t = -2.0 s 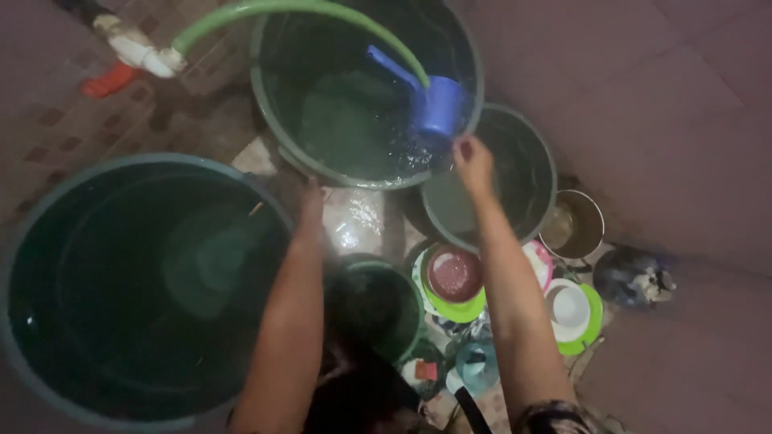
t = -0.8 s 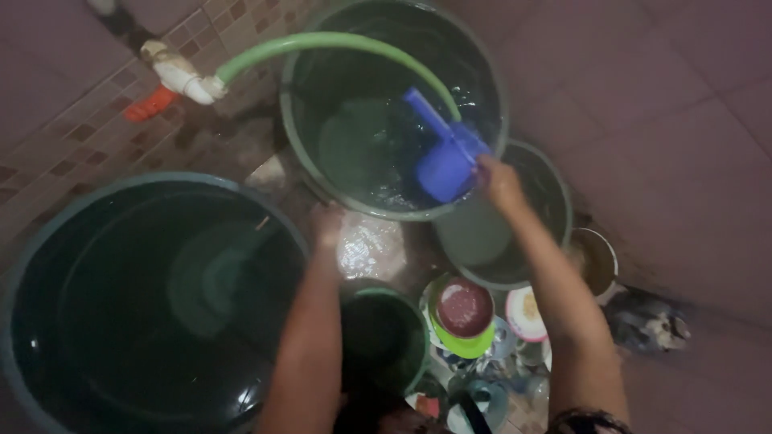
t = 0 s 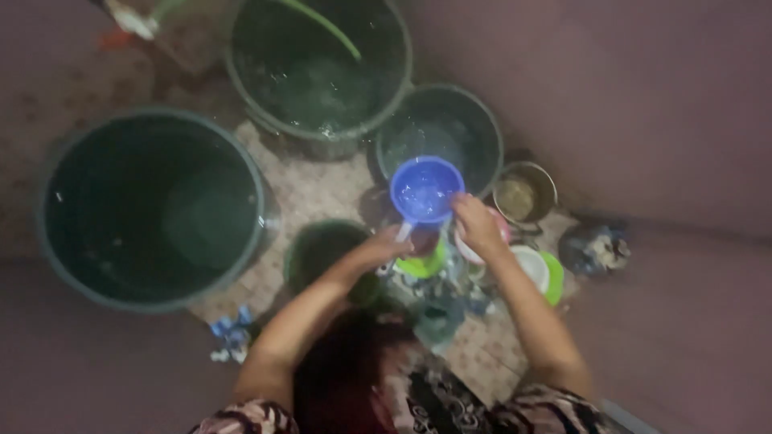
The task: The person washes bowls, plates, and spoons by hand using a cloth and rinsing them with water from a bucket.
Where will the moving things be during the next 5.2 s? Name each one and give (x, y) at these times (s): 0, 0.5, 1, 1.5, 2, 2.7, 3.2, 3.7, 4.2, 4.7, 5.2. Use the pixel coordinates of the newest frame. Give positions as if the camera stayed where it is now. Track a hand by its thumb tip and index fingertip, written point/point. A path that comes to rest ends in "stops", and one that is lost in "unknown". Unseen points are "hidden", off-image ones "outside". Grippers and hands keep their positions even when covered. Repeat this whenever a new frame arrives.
blue plastic water dipper: (427, 190) (471, 259) (425, 310) (401, 313) (419, 316) (462, 378) (634, 398) (591, 406) (578, 361) (570, 242) (509, 169)
left hand: (414, 245)/(420, 235) (493, 317)/(470, 295) (383, 328)/(387, 321) (372, 310)/(381, 301) (401, 317)/(404, 307) (444, 432)/(408, 411) outside outside outside (540, 361)/(513, 341) (526, 297)/(499, 281)
right hand: (462, 220)/(455, 203) (470, 295)/(461, 292) (455, 344)/(455, 333) (431, 350)/(436, 335) (453, 359)/(456, 352) (507, 432)/(499, 405) outside outside (604, 406)/(599, 399) (590, 264)/(588, 270) (524, 194)/(523, 192)

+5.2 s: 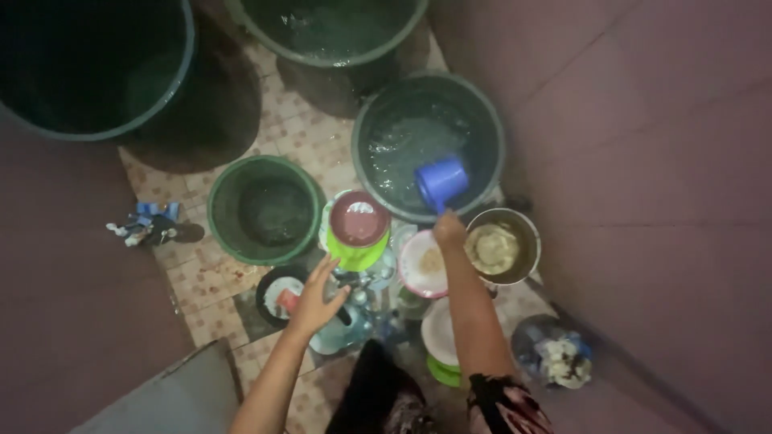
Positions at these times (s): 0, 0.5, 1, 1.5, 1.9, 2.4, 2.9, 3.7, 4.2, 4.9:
blue plastic water dipper: (442, 182) (441, 148) (361, 130) (202, 165) (109, 174) (128, 158) (136, 235) (379, 388) (271, 266) (61, 164)
left hand: (348, 289)/(337, 259) (340, 276)/(330, 250) (337, 254)/(331, 242) (214, 211)/(230, 202) (129, 223)/(86, 205) (124, 208)/(128, 193) (116, 227)/(131, 217) (36, 339)/(10, 326) (53, 334)/(39, 319) (70, 276)/(64, 263)
right hand: (439, 214)/(441, 213) (426, 164)/(433, 167) (403, 179)/(401, 184) (263, 234)/(263, 241) (152, 215)/(160, 210) (142, 239)/(154, 226) (196, 300)/(198, 287) (364, 420)/(382, 403) (297, 319)/(302, 311) (106, 216)/(124, 188)

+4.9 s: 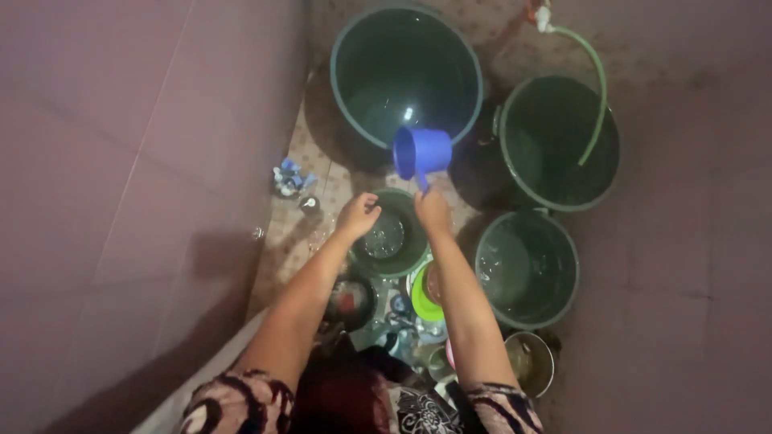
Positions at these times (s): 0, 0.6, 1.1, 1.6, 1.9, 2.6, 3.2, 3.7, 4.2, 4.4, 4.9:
blue plastic water dipper: (422, 153) (425, 134) (417, 121) (408, 179) (392, 218) (387, 200) (412, 205) (456, 238) (487, 282) (489, 274) (461, 138)
left hand: (379, 209)/(373, 198) (366, 207)/(364, 199) (393, 176)/(392, 178) (401, 197)/(408, 204) (386, 241)/(365, 234) (384, 232)/(360, 221) (387, 203)/(396, 204) (373, 213)/(363, 209) (334, 237)/(329, 206) (340, 286)/(334, 257) (372, 193)/(368, 175)
right hand: (420, 192)/(435, 184) (417, 142)/(420, 152) (433, 183)/(423, 184) (415, 244)/(402, 246) (412, 224)/(400, 222) (397, 237)/(387, 238) (418, 273)/(428, 261) (462, 300)/(467, 282) (483, 328)/(492, 316) (482, 321)/(491, 309) (453, 189)/(468, 174)

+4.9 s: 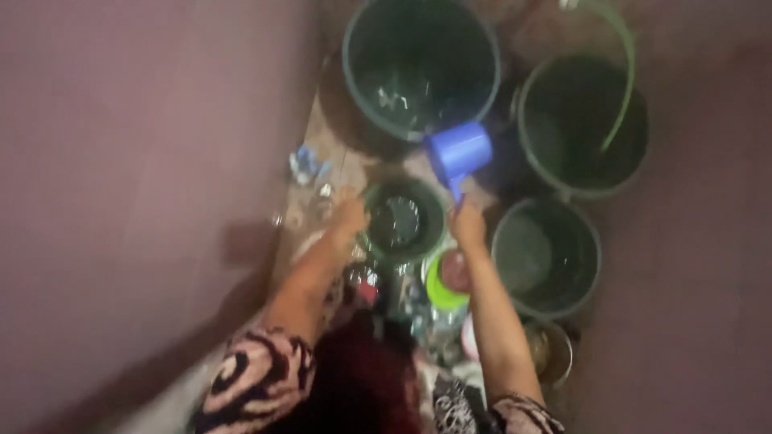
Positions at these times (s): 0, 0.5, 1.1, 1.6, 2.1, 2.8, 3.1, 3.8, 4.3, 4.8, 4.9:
blue plastic water dipper: (458, 153) (443, 141) (455, 140) (483, 224) (447, 281) (447, 225) (453, 215) (473, 241) (440, 261) stops
left hand: (371, 212)/(366, 193) (390, 199)/(385, 182) (411, 206)/(400, 193) (431, 261)/(425, 246) (393, 273)/(393, 261) (360, 259)/(356, 252) (360, 258)/(354, 253) (382, 269)/(380, 259) (435, 304)/(437, 305) stops
right hand: (453, 206)/(467, 190) (430, 160)/(440, 157) (458, 197)/(451, 194) (490, 281)/(484, 280) (452, 317)/(451, 322) (437, 262)/(443, 254) (452, 270)/(457, 255) (465, 299)/(472, 288) (443, 322)/(441, 311) (430, 321)/(425, 312) (435, 315)/(427, 312)

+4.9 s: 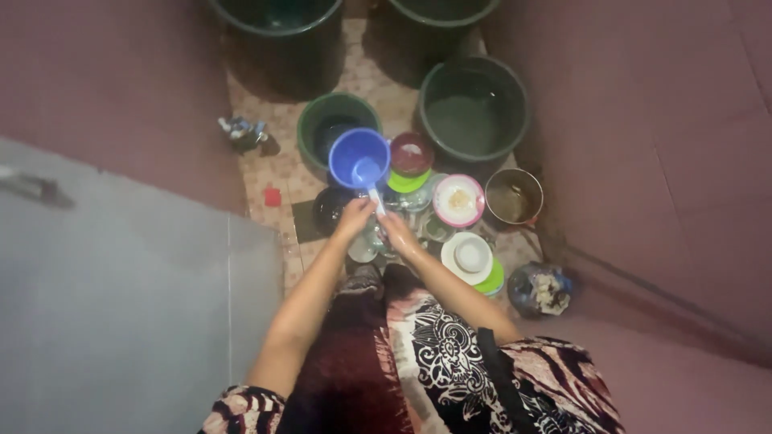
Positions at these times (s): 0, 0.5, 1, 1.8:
blue plastic water dipper: (359, 160) (399, 171) (396, 176) (416, 117)
left hand: (377, 200)/(379, 204) (376, 190)/(378, 194) (388, 191)/(388, 192) (389, 187)/(403, 196)
right hand: (383, 216)/(377, 217) (402, 202)/(394, 209) (402, 200)/(394, 209) (368, 207)/(371, 183)

